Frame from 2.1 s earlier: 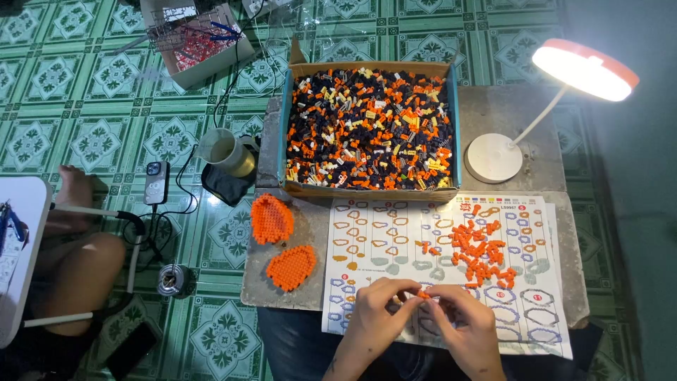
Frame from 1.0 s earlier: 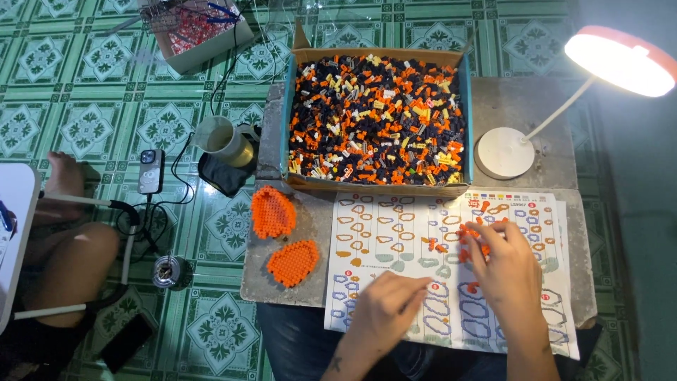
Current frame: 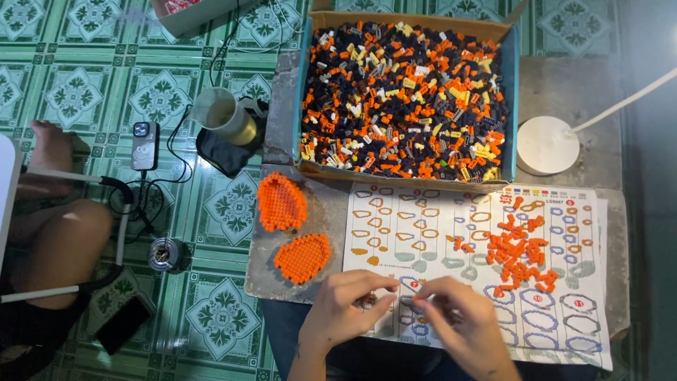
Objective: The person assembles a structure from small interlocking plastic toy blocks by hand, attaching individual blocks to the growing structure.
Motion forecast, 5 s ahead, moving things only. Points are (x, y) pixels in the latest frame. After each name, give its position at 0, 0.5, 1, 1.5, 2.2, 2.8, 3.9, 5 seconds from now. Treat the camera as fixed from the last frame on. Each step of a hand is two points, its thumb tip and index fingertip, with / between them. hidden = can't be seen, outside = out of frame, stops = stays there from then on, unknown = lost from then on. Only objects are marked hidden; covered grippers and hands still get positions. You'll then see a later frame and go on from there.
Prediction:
small orange block assembly: (394, 289) (396, 298) (393, 296) (394, 296) (391, 294) (404, 310) (404, 317) (413, 304)
tiny orange block: (457, 242) (457, 242) (452, 239) (424, 293) hidden hidden hidden hidden
left hand: (391, 302)/(397, 286) (394, 307)/(394, 295) (391, 306)/(394, 291) (390, 307)/(395, 292) (390, 304)/(392, 290) (401, 320)/(404, 303) (407, 325)/(408, 311) (404, 304)/(413, 292)
right hand: (416, 306)/(416, 297) (423, 294)/(422, 282) (455, 259)/(456, 242) (431, 308)/(433, 294) (410, 316)/(409, 303) (414, 323)/(415, 311) (418, 334)/(419, 322) (425, 326)/(427, 308)

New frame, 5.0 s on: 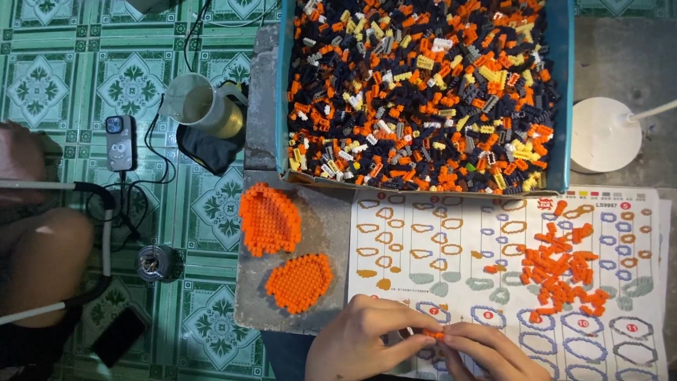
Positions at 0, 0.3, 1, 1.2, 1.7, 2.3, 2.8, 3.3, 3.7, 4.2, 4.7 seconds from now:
small orange block assembly: (433, 334) (428, 336) (424, 337) (426, 339) (420, 329) (425, 323) (435, 323) (437, 322) (434, 330) (418, 324) (415, 312)
tiny orange block: (492, 269) (492, 269) (492, 269) (492, 269) (492, 269) (492, 269) (492, 269) (492, 269) (492, 269) (494, 270) (474, 288)
left hand: (423, 344)/(435, 330) (420, 345)/(432, 329) (416, 346)/(426, 331) (415, 348)/(424, 334) (420, 340)/(426, 325) (427, 336)/(428, 319) (426, 336)/(430, 320) (425, 338)/(432, 321) (429, 342)/(431, 323) (420, 338)/(436, 318) (422, 326)/(422, 308)
right hand: (445, 351)/(448, 334) (436, 349)/(444, 335) (436, 354)/(439, 340) (439, 362)/(436, 348) (449, 351)/(450, 342) (442, 334)/(438, 321) (439, 329)/(436, 319) (439, 329)/(440, 321) (453, 332)/(453, 322) (496, 288)/(495, 273) (469, 322)/(463, 310)

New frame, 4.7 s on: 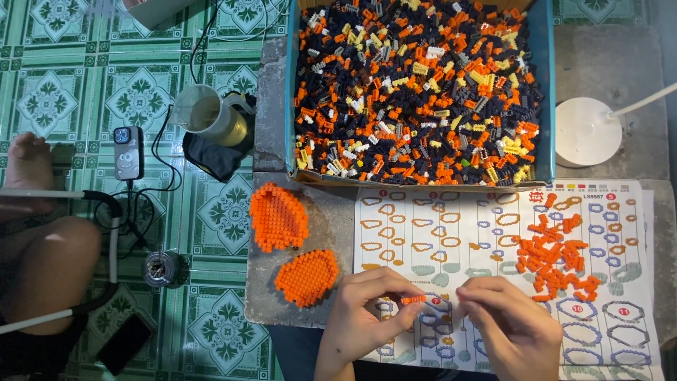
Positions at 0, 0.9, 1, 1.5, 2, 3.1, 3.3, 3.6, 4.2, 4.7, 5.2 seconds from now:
small orange block assembly: (413, 300) (421, 307) (421, 307) (422, 308) (420, 305) (420, 304) (421, 306) (423, 308) (427, 314) (425, 325) (419, 325)
tiny orange block: (468, 277) (430, 311) (430, 312) hidden hidden hidden hidden hidden hidden hidden hidden
left hand: (419, 313)/(418, 295) (424, 318)/(420, 309) (424, 318)/(420, 309) (421, 319)/(418, 311) (418, 318)/(418, 302) (418, 318)/(417, 303) (419, 319)/(418, 302) (421, 322)/(422, 305) (424, 328)/(424, 312) (424, 342)/(425, 327) (419, 332)/(418, 319)
right hand: (465, 310)/(459, 297) (439, 321)/(435, 309) (438, 321)/(435, 309) (434, 322)/(434, 310) (431, 323)/(434, 308) (432, 319)/(428, 307) (430, 319)/(427, 306) (433, 321)/(430, 311) (439, 330)/(438, 322) (436, 340)/(437, 326) (429, 342)/(430, 330)

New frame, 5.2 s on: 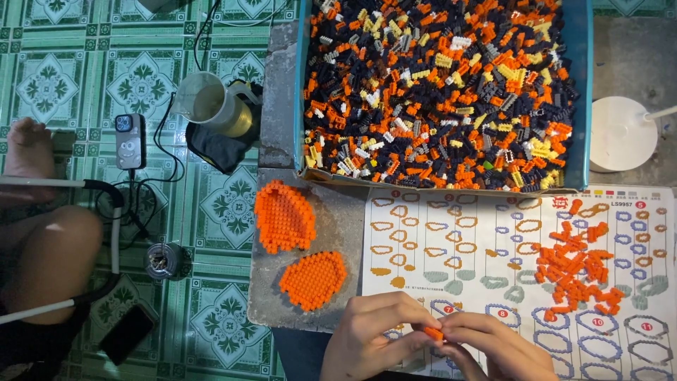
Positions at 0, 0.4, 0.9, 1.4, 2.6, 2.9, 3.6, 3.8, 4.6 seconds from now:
small orange block assembly: (433, 333) (434, 331) (435, 324) (434, 329) (429, 321) (430, 319) (438, 318) (436, 320) (440, 357)
left hand: (435, 343)/(433, 329) (429, 334)/(435, 322) (428, 326)/(433, 317) (430, 352)/(435, 316) (434, 350)/(423, 330) (431, 334)/(421, 310) (434, 321)/(435, 316) (435, 325)/(433, 319) (444, 370)/(441, 357)
right hand: (442, 349)/(444, 337) (441, 343)/(449, 328) (443, 338)/(448, 324) (449, 342)/(448, 335) (437, 342)/(435, 317) (442, 338)/(439, 322) (447, 330)/(449, 317) (445, 329)/(447, 318) (448, 365)/(448, 350)

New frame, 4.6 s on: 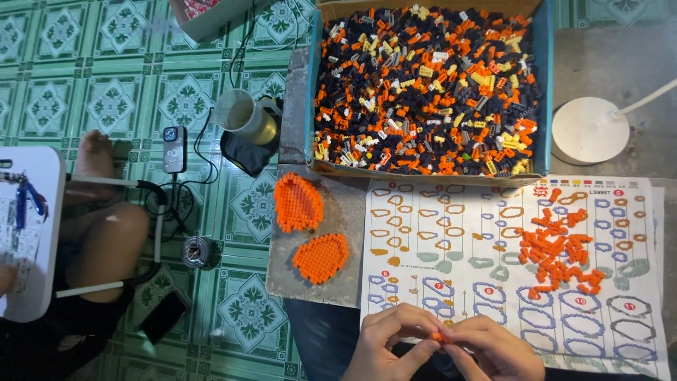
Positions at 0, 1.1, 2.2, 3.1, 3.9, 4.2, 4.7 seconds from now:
small orange block assembly: (437, 337) (435, 335) (417, 313) (434, 329) (435, 330) (432, 331) (429, 326)
left hand: (437, 344)/(435, 332) (437, 339)/(431, 336) (420, 323)/(418, 310) (434, 350)/(436, 333) (437, 349)/(438, 333) (435, 345)/(436, 332) (425, 336)/(426, 328)
right hand: (447, 349)/(446, 333) (449, 346)/(447, 328) (525, 248)/(530, 236) (455, 343)/(447, 328) (453, 348)/(451, 334) (450, 349)/(448, 339) (443, 346)/(437, 327)

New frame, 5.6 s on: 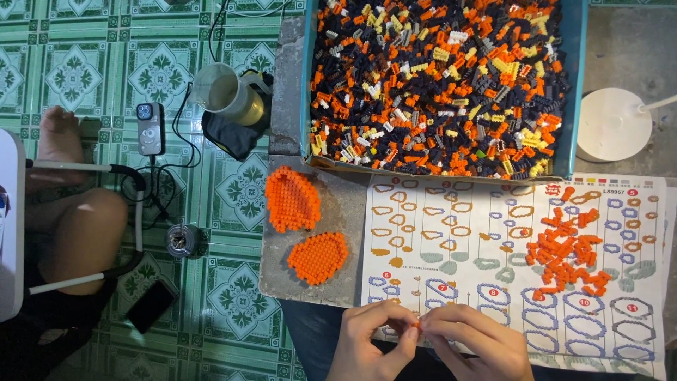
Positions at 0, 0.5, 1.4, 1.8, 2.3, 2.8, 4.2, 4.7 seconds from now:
small orange block assembly: (418, 326) (417, 327) (412, 319) (417, 324) (421, 324) (440, 334) (412, 317) (422, 333)
left hand: (413, 335)/(416, 333) (414, 335)/(415, 329) (409, 323)/(403, 308) (413, 322)/(409, 311) (414, 333)/(425, 314) (426, 340)/(430, 334) (415, 331)/(415, 316) (425, 348)/(422, 325)
right hand: (430, 342)/(427, 334) (429, 338)/(425, 331) (421, 339)/(426, 324) (425, 346)/(431, 327) (429, 350)/(437, 328) (441, 344)/(447, 339) (518, 252)/(522, 242) (446, 347)/(443, 336)

